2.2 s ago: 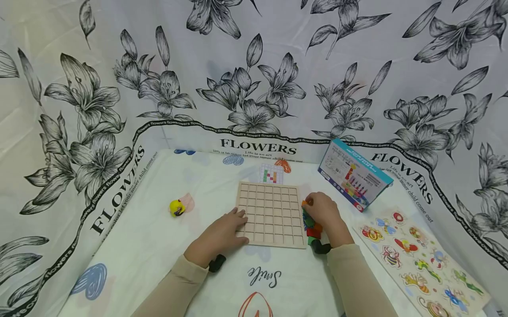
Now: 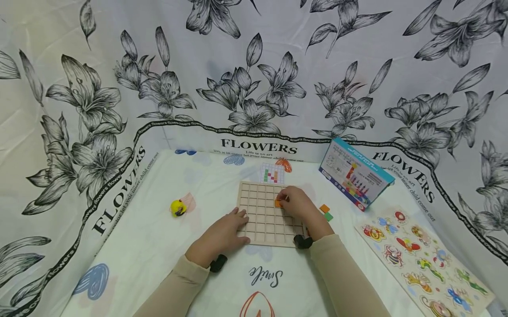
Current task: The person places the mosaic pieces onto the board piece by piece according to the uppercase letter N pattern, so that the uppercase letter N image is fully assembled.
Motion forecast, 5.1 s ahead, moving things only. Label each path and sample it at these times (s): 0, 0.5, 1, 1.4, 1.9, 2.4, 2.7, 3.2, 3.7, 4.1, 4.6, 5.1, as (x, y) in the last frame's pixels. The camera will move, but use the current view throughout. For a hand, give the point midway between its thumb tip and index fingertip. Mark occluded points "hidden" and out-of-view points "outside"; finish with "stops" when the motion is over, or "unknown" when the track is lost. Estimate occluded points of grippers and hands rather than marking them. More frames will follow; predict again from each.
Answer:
orange square tile: (325, 209) (325, 209) (324, 209) (324, 207) (286, 204) (278, 208) stops
orange square tile: hidden (320, 226) (320, 226) (320, 226) (320, 226) (320, 226) (320, 226) (320, 226) (320, 226) (320, 226) (319, 226) (316, 213)
right hand: (274, 201) (322, 209) (320, 210) (319, 209) (283, 203) (275, 207) (274, 210) (273, 212) (305, 201) (316, 227) (315, 228) (306, 218)

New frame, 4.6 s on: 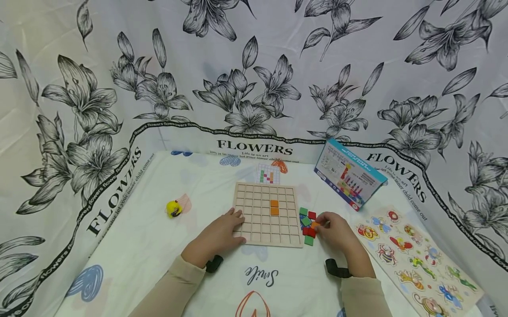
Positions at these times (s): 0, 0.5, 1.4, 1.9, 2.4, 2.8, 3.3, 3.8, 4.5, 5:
orange square tile: (314, 225) (312, 213) (274, 219) stops
red square tile: (312, 215) (312, 215) (312, 215) (312, 215) (312, 215) (312, 215) (312, 215) (292, 213) (275, 225) (275, 229)
right hand: (311, 228) (302, 218) (269, 218) (268, 220) (290, 207) (308, 214) (307, 217) (289, 213) (271, 225) (270, 230)

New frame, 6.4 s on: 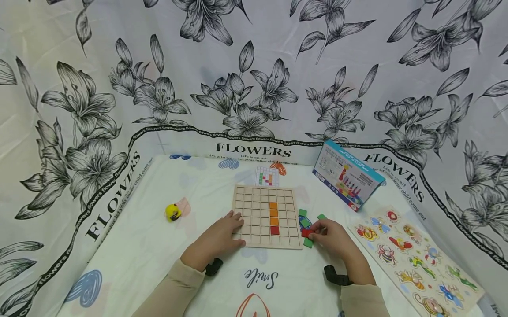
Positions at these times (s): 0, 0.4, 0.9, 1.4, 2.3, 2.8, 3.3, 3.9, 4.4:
red square tile: (307, 232) (305, 230) (269, 216) (265, 221) stops
red square tile: (304, 233) (304, 233) (304, 233) (304, 233) (304, 233) (304, 230) (305, 230) (298, 224) (259, 207)
right hand: (305, 236) (304, 230) (265, 215) (258, 221) (283, 209) (300, 231) (299, 233) (294, 224) (255, 207)

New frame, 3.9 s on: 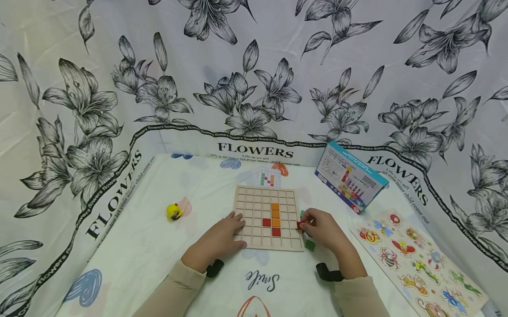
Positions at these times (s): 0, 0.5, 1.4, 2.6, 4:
red square tile: (300, 225) (261, 208) (257, 213) stops
green square tile: (324, 220) (324, 220) (324, 220) (328, 216) (252, 202)
right hand: (296, 225) (257, 208) (252, 215) (317, 219) (245, 200)

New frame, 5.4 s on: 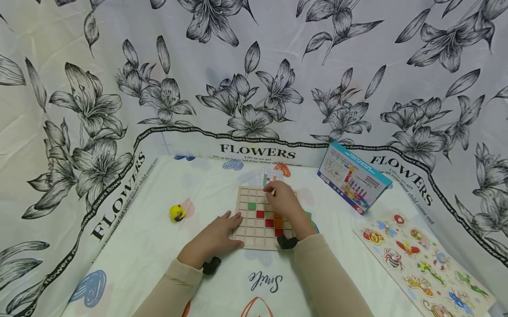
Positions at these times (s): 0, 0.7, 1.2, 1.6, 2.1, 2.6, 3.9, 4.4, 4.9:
green square tile: (308, 215) (307, 214) (308, 214) (293, 206) (250, 210) stops
right hand: (259, 194) (303, 215) (303, 215) (288, 206) (245, 208) (245, 212) (302, 229) (306, 246) (309, 242)

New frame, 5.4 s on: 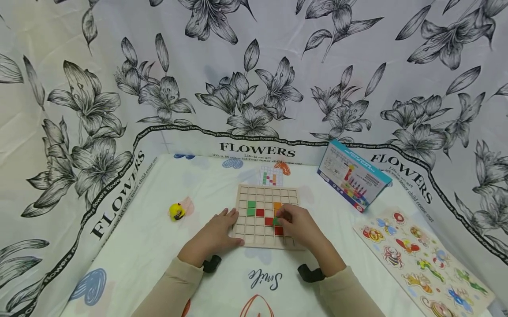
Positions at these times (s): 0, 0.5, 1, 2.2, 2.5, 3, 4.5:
green square tile: (277, 221) (249, 216) (250, 219) stops
green square tile: (310, 223) (310, 223) (310, 223) (310, 223) (310, 222) (312, 221) (249, 228)
right hand: (271, 221) (243, 215) (242, 220) (306, 211) (307, 222) (306, 224) (243, 228)

